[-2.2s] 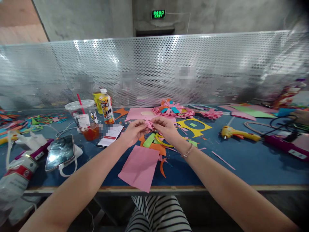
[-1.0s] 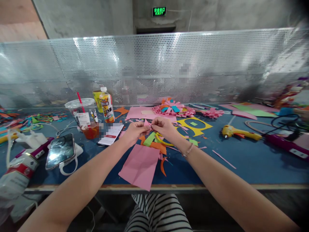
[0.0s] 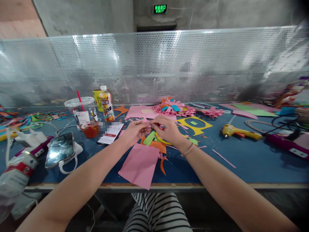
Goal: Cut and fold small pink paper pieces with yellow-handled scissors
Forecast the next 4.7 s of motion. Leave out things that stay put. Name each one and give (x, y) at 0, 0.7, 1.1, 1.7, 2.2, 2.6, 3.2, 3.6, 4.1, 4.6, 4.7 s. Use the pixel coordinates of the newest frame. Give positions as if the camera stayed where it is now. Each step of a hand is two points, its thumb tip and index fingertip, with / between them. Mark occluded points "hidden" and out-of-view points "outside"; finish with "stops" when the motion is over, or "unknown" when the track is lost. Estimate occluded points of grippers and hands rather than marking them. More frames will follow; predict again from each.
small folded pink paper piece: (146, 121) (144, 120) (144, 120) (145, 123) (148, 122) (147, 128) (149, 124) stops

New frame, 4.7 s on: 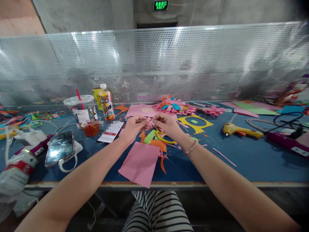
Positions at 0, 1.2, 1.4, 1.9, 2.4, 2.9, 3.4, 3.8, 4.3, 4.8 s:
right hand: (153, 121)/(153, 122) (153, 123)/(153, 122) (153, 123)/(154, 121) (153, 122)/(154, 121) (152, 123)/(153, 122) (153, 122)/(152, 122) (153, 121)/(148, 122) stops

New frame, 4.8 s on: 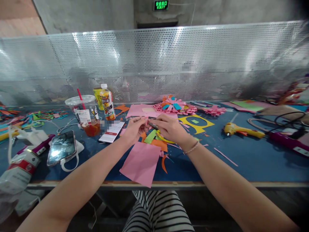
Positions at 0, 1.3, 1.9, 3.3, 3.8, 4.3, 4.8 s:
small folded pink paper piece: (147, 120) (150, 123) (151, 124) stops
left hand: (149, 119)/(146, 124) (152, 128)/(150, 129) (151, 121)/(150, 126) (154, 122)/(150, 129) (152, 119)/(151, 126) (153, 122)/(150, 124) (153, 122)/(151, 123)
right hand: (158, 124)/(147, 122) (152, 122)/(156, 130) (152, 121)/(157, 129) (152, 121)/(157, 129) (154, 120)/(160, 127) (153, 121)/(157, 127) (152, 122)/(151, 124)

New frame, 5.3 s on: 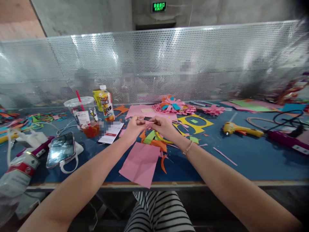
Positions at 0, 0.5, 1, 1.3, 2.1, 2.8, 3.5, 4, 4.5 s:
left hand: (149, 125)/(144, 118) (149, 123)/(144, 120) (151, 125)/(148, 123) stops

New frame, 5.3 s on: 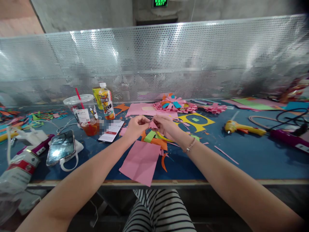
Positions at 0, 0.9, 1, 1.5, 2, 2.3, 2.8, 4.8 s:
small folded pink paper piece: (152, 124) (151, 123) (151, 123) (150, 122) (151, 122) (150, 123) (151, 123) (158, 120)
left hand: (149, 125)/(149, 123) (151, 124)/(150, 122) (151, 123)/(149, 121) (149, 121)/(147, 119) (152, 121)/(150, 123) (153, 123)/(150, 124) (153, 123)/(150, 125) (140, 127)/(144, 125)
right hand: (153, 117)/(155, 121) (149, 124)/(153, 122) (149, 125)/(153, 122) (151, 120)/(151, 123) (152, 121)/(152, 125) (152, 120)/(154, 127) (151, 121)/(155, 129) (161, 121)/(156, 122)

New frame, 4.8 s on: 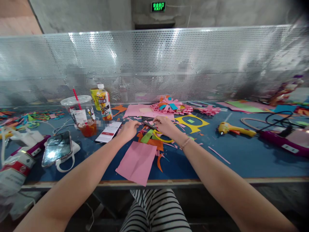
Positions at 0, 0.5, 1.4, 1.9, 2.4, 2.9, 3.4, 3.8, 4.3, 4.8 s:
small pink paper square: (120, 131) (121, 130) (143, 125) (146, 123) (147, 124) (147, 124) (146, 123) (143, 124) stops
left hand: (138, 127)/(141, 126) (132, 135)/(138, 128) (140, 122)/(139, 115) (147, 125)/(146, 122) (145, 124)/(145, 123) (144, 120)/(143, 121) (142, 119)/(141, 120) (140, 118)/(141, 119) (140, 118)/(141, 119) (143, 118)/(143, 119)
right hand: (157, 122)/(152, 123) (161, 118)/(157, 118) (148, 124)/(148, 124) (149, 121)/(150, 120) (150, 121)/(149, 120) (151, 121)/(145, 118) (150, 120)/(145, 116) (149, 124)/(140, 122) (148, 126)/(139, 123) (148, 127)/(140, 125)

